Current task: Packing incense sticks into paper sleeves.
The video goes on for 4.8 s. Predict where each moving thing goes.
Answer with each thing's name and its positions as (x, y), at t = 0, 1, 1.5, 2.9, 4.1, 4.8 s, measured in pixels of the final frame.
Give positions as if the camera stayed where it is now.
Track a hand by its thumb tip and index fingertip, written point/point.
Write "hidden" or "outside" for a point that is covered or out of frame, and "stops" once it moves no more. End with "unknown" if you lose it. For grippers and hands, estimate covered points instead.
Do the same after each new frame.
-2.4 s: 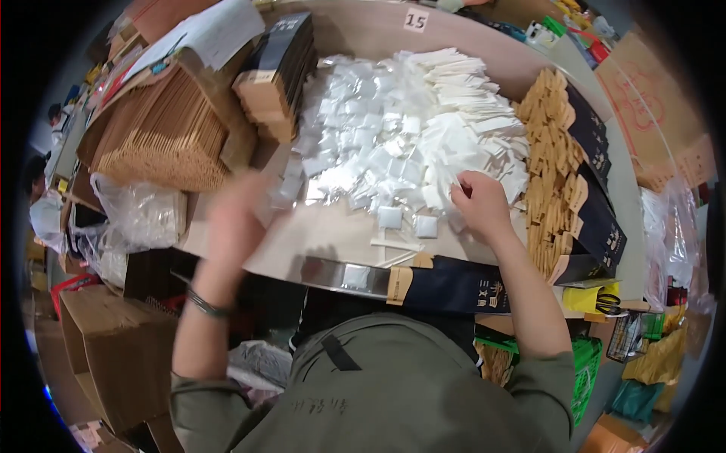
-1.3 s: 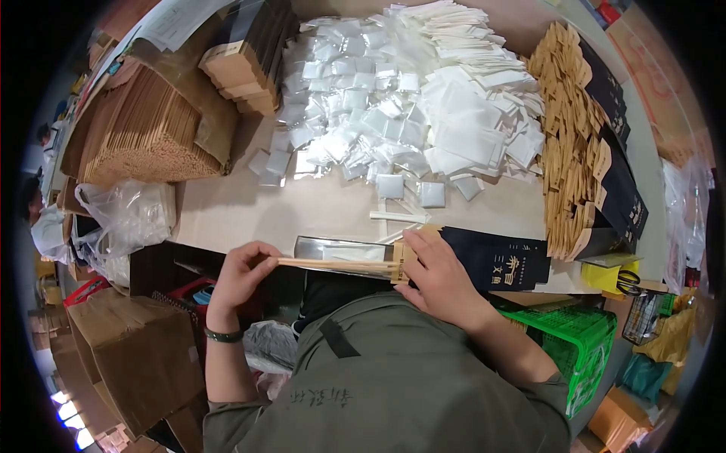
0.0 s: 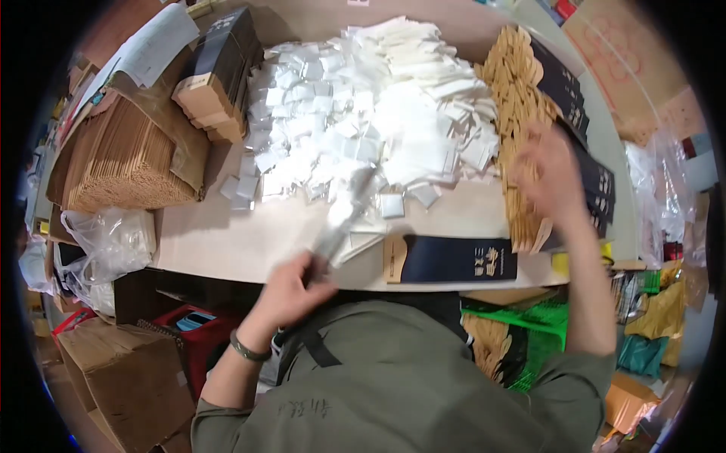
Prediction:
metal scoop: (344, 219) (335, 273) (313, 270) (313, 270) (324, 265) (331, 250)
navy paper sleeve: (451, 259) (437, 261) (424, 266) (426, 265) (454, 279) (568, 123)
left hand: (330, 289)/(318, 272) (315, 273)/(315, 235) (254, 190)/(246, 186) (134, 145)/(135, 133) (338, 284)/(326, 247) (302, 280)/(288, 258)
right hand: (517, 168)/(524, 161) (356, 263)/(362, 263) (369, 222)/(376, 219) (329, 271)/(334, 266) (360, 286)/(356, 270) (541, 184)/(564, 142)

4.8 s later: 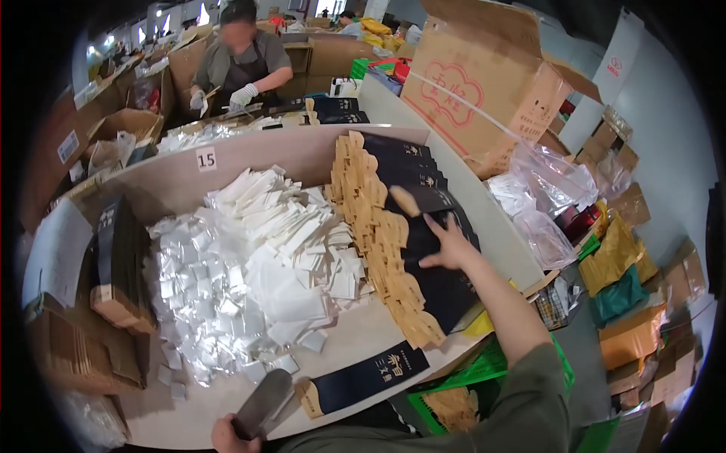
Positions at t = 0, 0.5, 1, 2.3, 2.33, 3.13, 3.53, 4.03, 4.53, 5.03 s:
metal scoop: (263, 404) (268, 393) (291, 389) (249, 423) stops
navy paper sleeve: (425, 200) (412, 171) hidden hidden hidden hidden hidden hidden hidden hidden
navy paper sleeve: (363, 379) (363, 379) (375, 381) (343, 393) (343, 393) (343, 393) (343, 393) (343, 393) (344, 390) (362, 389)
white folded napkin: hidden hidden hidden hidden hidden hidden (298, 313) (263, 356) (256, 409) (256, 415)
small clear plastic packet: hidden hidden hidden hidden hidden hidden (265, 416) (249, 415) (252, 412) hidden
left hand: (253, 433)/(233, 420) (274, 429)/(252, 419) (301, 425)/(282, 416) (198, 386)/(180, 371) (196, 386)/(180, 374) (219, 406)/(218, 404) (263, 410)/(252, 409) (244, 416)/(237, 428) (87, 356)/(82, 354) (78, 340)/(76, 337)
right hand: (423, 268)/(431, 217) (413, 259)/(419, 222) (317, 408)/(324, 398) (281, 384)/(284, 380) (278, 382)/(281, 377) (311, 308)/(310, 304) (298, 305)/(301, 305) (268, 368)/(266, 369) (275, 411)/(277, 408) (275, 420)/(269, 409)

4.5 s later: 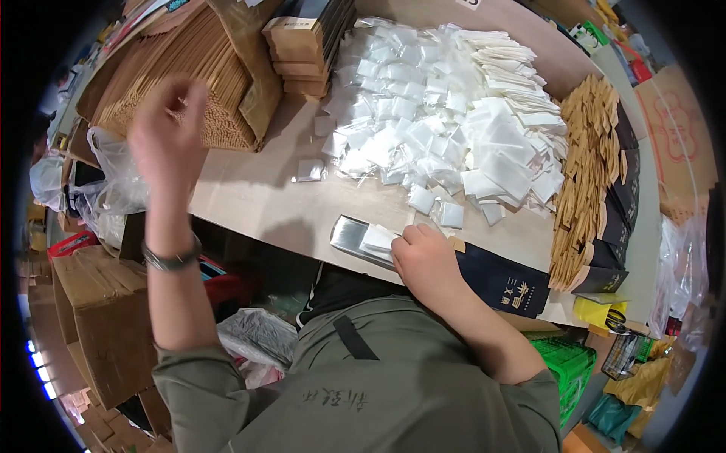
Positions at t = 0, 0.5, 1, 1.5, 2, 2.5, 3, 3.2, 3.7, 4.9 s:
metal scoop: (363, 241) (363, 241) (363, 241) (363, 241) (363, 241) (414, 255) (462, 274) (411, 242) (385, 264) (367, 239)
navy paper sleeve: (482, 279) (493, 289) (494, 285) (486, 286) (486, 284) (554, 268) hidden hidden hidden hidden
navy paper sleeve: hidden hidden hidden hidden hidden hidden (506, 282) (500, 278) (483, 274) (475, 278)
pair of wooden sticks: hidden hidden hidden (359, 253) (385, 238) hidden hidden hidden hidden hidden
left hand: (203, 85)/(194, 85) (188, 84)/(186, 82) (172, 74)/(170, 71) (299, 241)/(299, 241) (370, 235)/(369, 229) (381, 264)/(376, 237) (418, 306)/(418, 282) (373, 271)/(367, 239) (358, 258)/(368, 219) (263, 113)/(269, 100)
right hand: (397, 255)/(403, 254) (384, 264)/(390, 249) (416, 279)/(418, 269) (421, 292)/(431, 274) (413, 282)/(422, 260) (467, 263)/(475, 260) (439, 277)/(450, 265) (437, 260)/(450, 267) (415, 261)/(420, 261) (505, 183)/(507, 184)

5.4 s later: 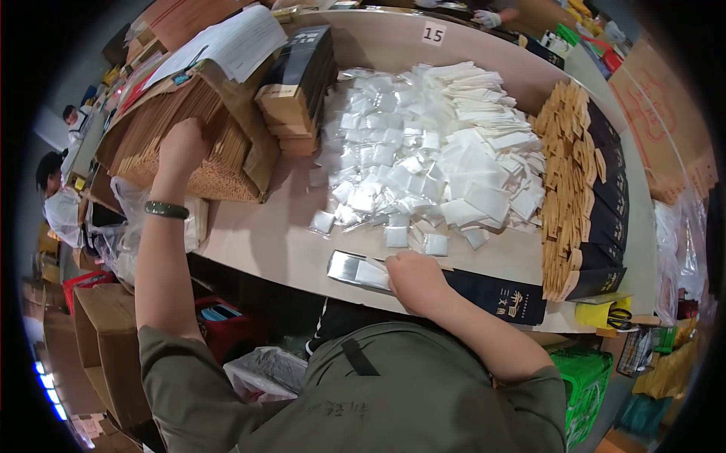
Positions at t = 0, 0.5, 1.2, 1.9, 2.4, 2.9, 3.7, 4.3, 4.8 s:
metal scoop: (358, 271) (358, 271) (358, 271) (414, 242) (399, 270) (375, 289) (362, 280) stops
navy paper sleeve: hidden hidden hidden (490, 305) (493, 296) (477, 295) (472, 297) stops
pair of wooden sticks: hidden (310, 246) (389, 266) hidden hidden hidden hidden hidden hidden
white folded napkin: hidden hidden hidden hidden hidden hidden hidden (464, 208) (433, 229)
left hand: (201, 135)/(200, 130) (272, 263)/(276, 262) (379, 262)/(378, 257) (403, 289)/(386, 272) (370, 297)/(364, 266) (363, 296)/(368, 248) (372, 284)/(380, 274) (448, 203)/(454, 191) (425, 227)/(423, 229)
right hand: (393, 274)/(398, 271) (407, 293)/(414, 274) (413, 303)/(418, 280) (561, 235)/(567, 230) (429, 289)/(444, 294) (400, 277)/(406, 272) (502, 231)/(507, 223) (479, 246)/(482, 244) (482, 247)/(487, 246)

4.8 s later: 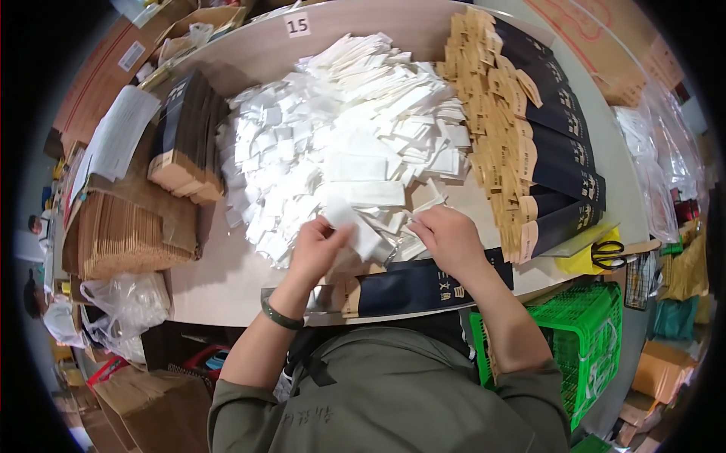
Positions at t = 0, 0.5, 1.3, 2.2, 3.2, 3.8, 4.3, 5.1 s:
metal scoop: (318, 298) (318, 298) (318, 298) (318, 298) (318, 298) (318, 298) (322, 257) (349, 296)
navy paper sleeve: (411, 289) (411, 289) (411, 289) (411, 289) (417, 289) (417, 288) (574, 190) hidden
navy paper sleeve: hidden hidden hidden hidden hidden hidden (437, 284) (454, 280)
white folded napkin: (352, 229) (287, 298) (299, 300) (299, 300) (299, 300) hidden hidden hidden
left hand: (348, 228)/(348, 230) (297, 305)/(286, 295) (167, 260)/(162, 243) (117, 226)/(116, 218) (237, 308)/(239, 304) (335, 287)/(334, 276) (323, 302)/(306, 292) (332, 328)/(315, 299)
right hand: (411, 228)/(418, 225) (339, 285)/(341, 280) (430, 180)/(429, 175) (333, 200)/(331, 189) (367, 317)/(360, 297) (361, 311)/(353, 290) (468, 207)/(478, 205) (383, 292)/(394, 290)

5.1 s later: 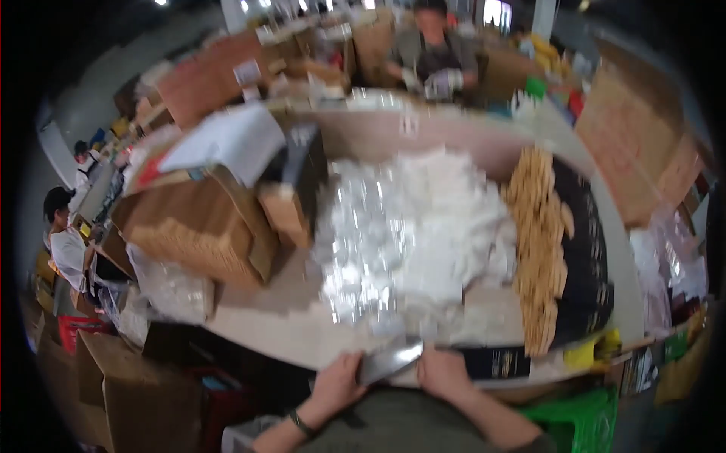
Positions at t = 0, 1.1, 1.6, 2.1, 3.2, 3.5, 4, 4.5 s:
metal scoop: (391, 359) (357, 341) stops
navy paper sleeve: (482, 362) (457, 364) (457, 364) (457, 364) (465, 368) stops
pair of wooden sticks: hidden hidden hidden hidden hidden hidden (345, 343) (397, 344)
white folded napkin: hidden hidden hidden (444, 270) (367, 350) (375, 348) (371, 347) hidden
small clear plastic packet: hidden (397, 319) (355, 344) (371, 361) hidden hidden hidden hidden
left hand: (367, 382)/(361, 354) (399, 329)/(398, 307) (344, 342)/(346, 340) (359, 355)/(358, 351) (205, 214)/(202, 209) (184, 203)/(183, 198) (305, 335)/(303, 334) (398, 355)/(397, 342)
right hand: (420, 362)/(428, 363) (467, 328)/(477, 321) (466, 297)/(469, 294) (456, 292)/(457, 288) (374, 358)/(380, 349) (393, 363)/(400, 353) (411, 378)/(422, 367) (412, 375)/(419, 360)

